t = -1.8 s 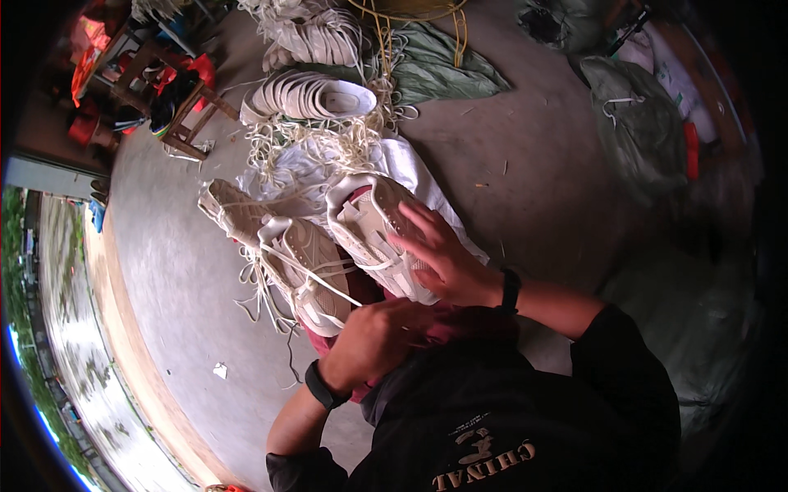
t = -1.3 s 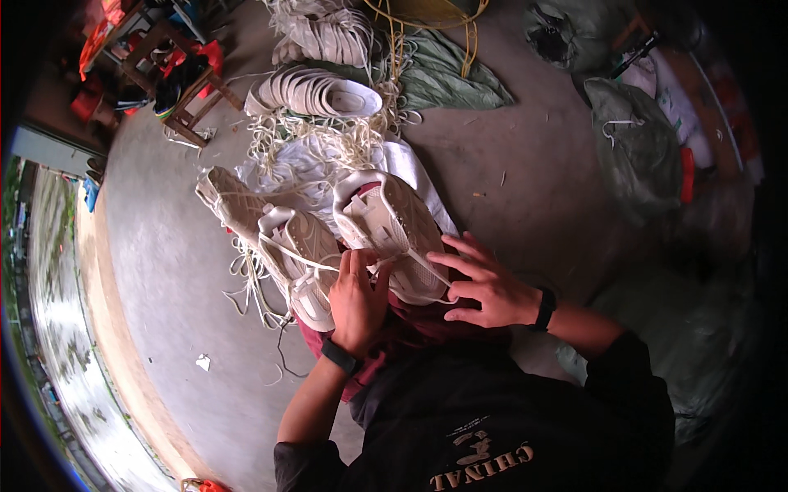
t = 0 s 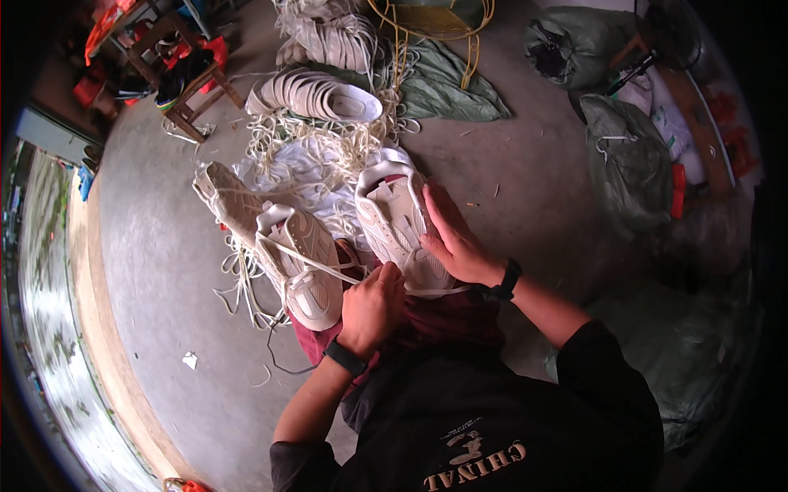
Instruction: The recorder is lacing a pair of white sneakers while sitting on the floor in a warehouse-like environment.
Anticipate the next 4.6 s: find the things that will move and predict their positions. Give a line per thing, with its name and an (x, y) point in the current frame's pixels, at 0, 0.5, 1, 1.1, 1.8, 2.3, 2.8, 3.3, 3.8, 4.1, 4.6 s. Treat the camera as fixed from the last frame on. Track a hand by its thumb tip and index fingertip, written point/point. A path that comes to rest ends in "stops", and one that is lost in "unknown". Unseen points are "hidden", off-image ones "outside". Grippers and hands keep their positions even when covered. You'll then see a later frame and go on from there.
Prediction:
white sneaker: (401, 226) (408, 225) (409, 235) (407, 240) (406, 278) (418, 292) (444, 282) (440, 282) (437, 282) (435, 282) (416, 275)
white shoelace: (410, 261) (370, 261) (310, 300) (308, 311) (294, 363) (300, 380) (304, 369) (292, 359) (262, 359) (264, 364) (244, 363)
left hand: (406, 280)/(397, 278) (315, 287)/(321, 276) (186, 358)/(182, 364) (192, 376)/(184, 382) (207, 421)/(204, 423) (217, 440)/(216, 441) (201, 443)/(203, 445) (180, 441)/(185, 442) (143, 453)/(145, 454) (145, 464)/(148, 466) (124, 467)/(127, 469)
right hand: (429, 235)/(433, 186) (434, 229)/(440, 183) (439, 234)/(443, 190) (439, 236)/(443, 193) (438, 272)/(441, 223) (449, 284)/(452, 235) (470, 273)/(475, 227) unknown

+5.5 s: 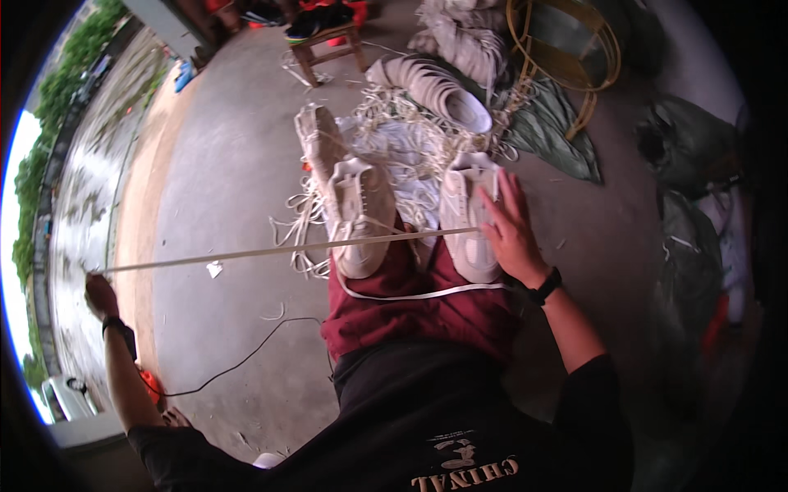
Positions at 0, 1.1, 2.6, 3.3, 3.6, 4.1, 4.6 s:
white sneaker: (474, 219) (461, 211) (460, 202) (456, 205) (460, 206) stops
white shoelace: (302, 247) (441, 332) (431, 291) stops
left hand: (97, 269)/(99, 273) (437, 233)/(438, 233) (449, 228)/(442, 229) (450, 223)/(456, 199) (452, 228)/(470, 204) (453, 229)/(467, 210) (450, 210)/(441, 210)
right hand: (493, 222)/(484, 188) (491, 454)/(480, 439) (458, 271)/(445, 249) (462, 205)/(496, 165) (468, 206)/(497, 166) (463, 204)/(491, 166) (459, 201)/(490, 165)

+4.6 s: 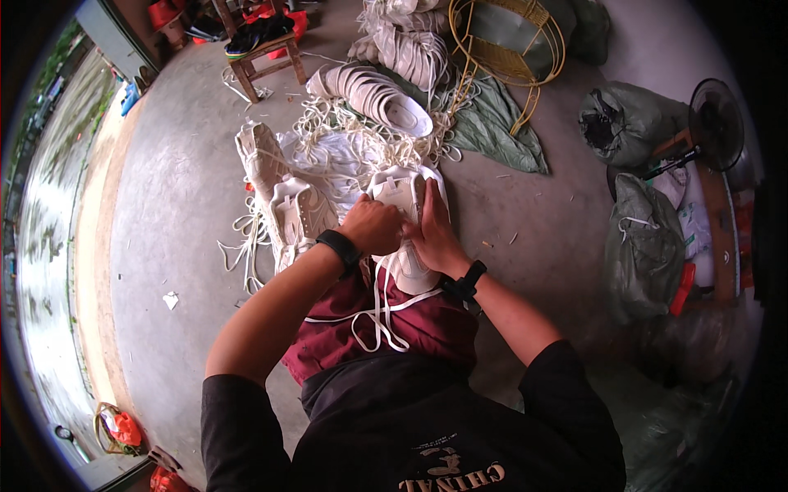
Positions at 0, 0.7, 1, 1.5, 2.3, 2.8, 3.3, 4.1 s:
white sneaker: (408, 230) (406, 233) (403, 231) (401, 229) (375, 241) (364, 258) (367, 257) (383, 253)
white shoelace: (382, 315) (381, 317) (380, 316) (380, 314) (352, 338) (348, 351) (346, 352) (353, 345)
left hand: (397, 231)/(388, 231) (399, 230)/(390, 231) (397, 227)/(388, 227) (395, 203)/(390, 200) (370, 261)/(362, 261) (374, 278)/(371, 271) (376, 284)/(371, 281) (371, 285)/(365, 275)
right hand: (406, 221)/(436, 180) (405, 223)/(434, 181) (400, 222)/(431, 179) (405, 223)/(428, 179) (381, 243)/(378, 235) (370, 258)/(378, 255) (374, 260)/(382, 257) (393, 242)/(392, 241)

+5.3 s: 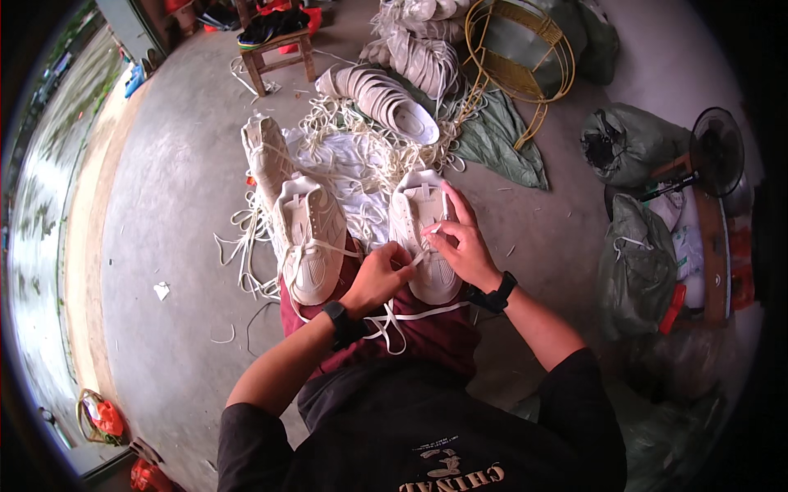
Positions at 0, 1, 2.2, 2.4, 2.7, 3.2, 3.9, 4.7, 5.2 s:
white shoelace: (392, 307) (391, 303) (488, 218) (495, 225) (449, 243) (402, 262) (402, 259) (422, 253) (428, 250)
left hand: (414, 260)/(409, 267) (415, 253)/(412, 268) (405, 257)/(402, 273) (404, 262)/(404, 274) (399, 271)/(392, 275) (367, 273)/(368, 273) (371, 269)/(373, 243) (408, 265)/(405, 264) (411, 260)/(405, 261)
right hand: (435, 234)/(431, 229) (430, 239)/(430, 234) (603, 160)/(599, 159) (628, 172)/(623, 171) (538, 177)/(535, 180) (440, 245)/(442, 237) (441, 256)/(455, 248) stops

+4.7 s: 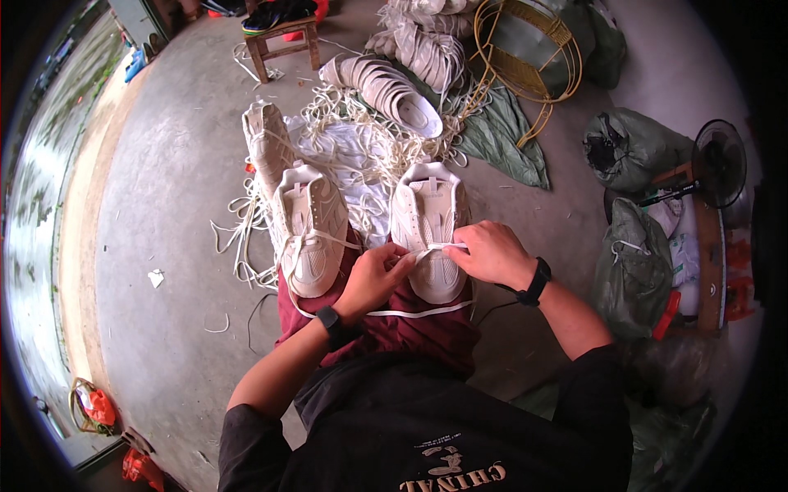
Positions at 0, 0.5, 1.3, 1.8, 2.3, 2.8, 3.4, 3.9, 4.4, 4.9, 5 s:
white shoelace: (431, 247) (437, 245) (490, 201) (483, 189) (484, 186) (480, 199) (484, 269) (478, 259) (449, 238) (460, 251) (460, 254)
left hand: (416, 259)/(412, 259) (419, 254)/(412, 256) (418, 243)/(415, 254) (432, 253)/(412, 255) (443, 254)/(415, 253) (422, 230)/(411, 231) (449, 256)/(451, 244) (459, 341)/(445, 322) (187, 263)/(195, 219) (267, 421)/(259, 394) (342, 441)/(348, 418)
right hand: (455, 247)/(469, 245) (455, 249)/(469, 248) (566, 144)/(561, 150) (547, 136)/(536, 139) (548, 115)/(542, 118) (565, 139)/(556, 153) (572, 247)/(568, 267) (533, 285)/(534, 301) (527, 279)/(524, 295) (536, 265)/(535, 282) (538, 264)/(537, 282)

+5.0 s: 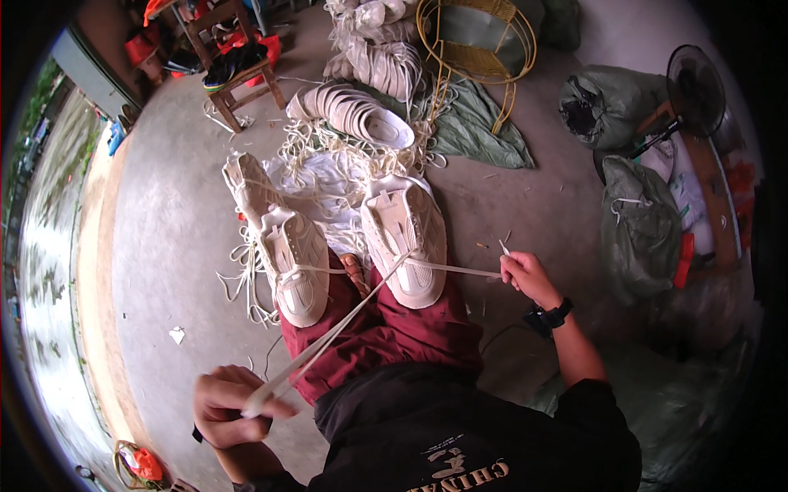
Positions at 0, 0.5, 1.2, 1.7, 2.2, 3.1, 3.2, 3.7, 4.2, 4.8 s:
white sneaker: (405, 241) (405, 241) (405, 241) (405, 241) (407, 240) (415, 248) (415, 249) (419, 257) (424, 267) (395, 251)
white shoelace: (392, 271) (429, 263) (417, 247) (429, 259) (372, 245) (257, 301) (253, 306) (234, 320) (249, 313) (247, 292)
left hand: (264, 431)/(277, 417) (273, 473)/(301, 467) (334, 272)/(334, 250) (389, 247)/(377, 248) (299, 251)/(293, 251) (106, 341)/(109, 349) (105, 349)/(109, 355) (95, 369)/(96, 368) (93, 352)/(97, 356) (68, 320)/(75, 318)
right hand: (507, 255)/(511, 274) (528, 251)/(528, 268) (495, 297)/(493, 303) (457, 326)/(456, 314) (425, 237)/(445, 190) (424, 256)/(438, 207) (424, 258)/(438, 209) unknown

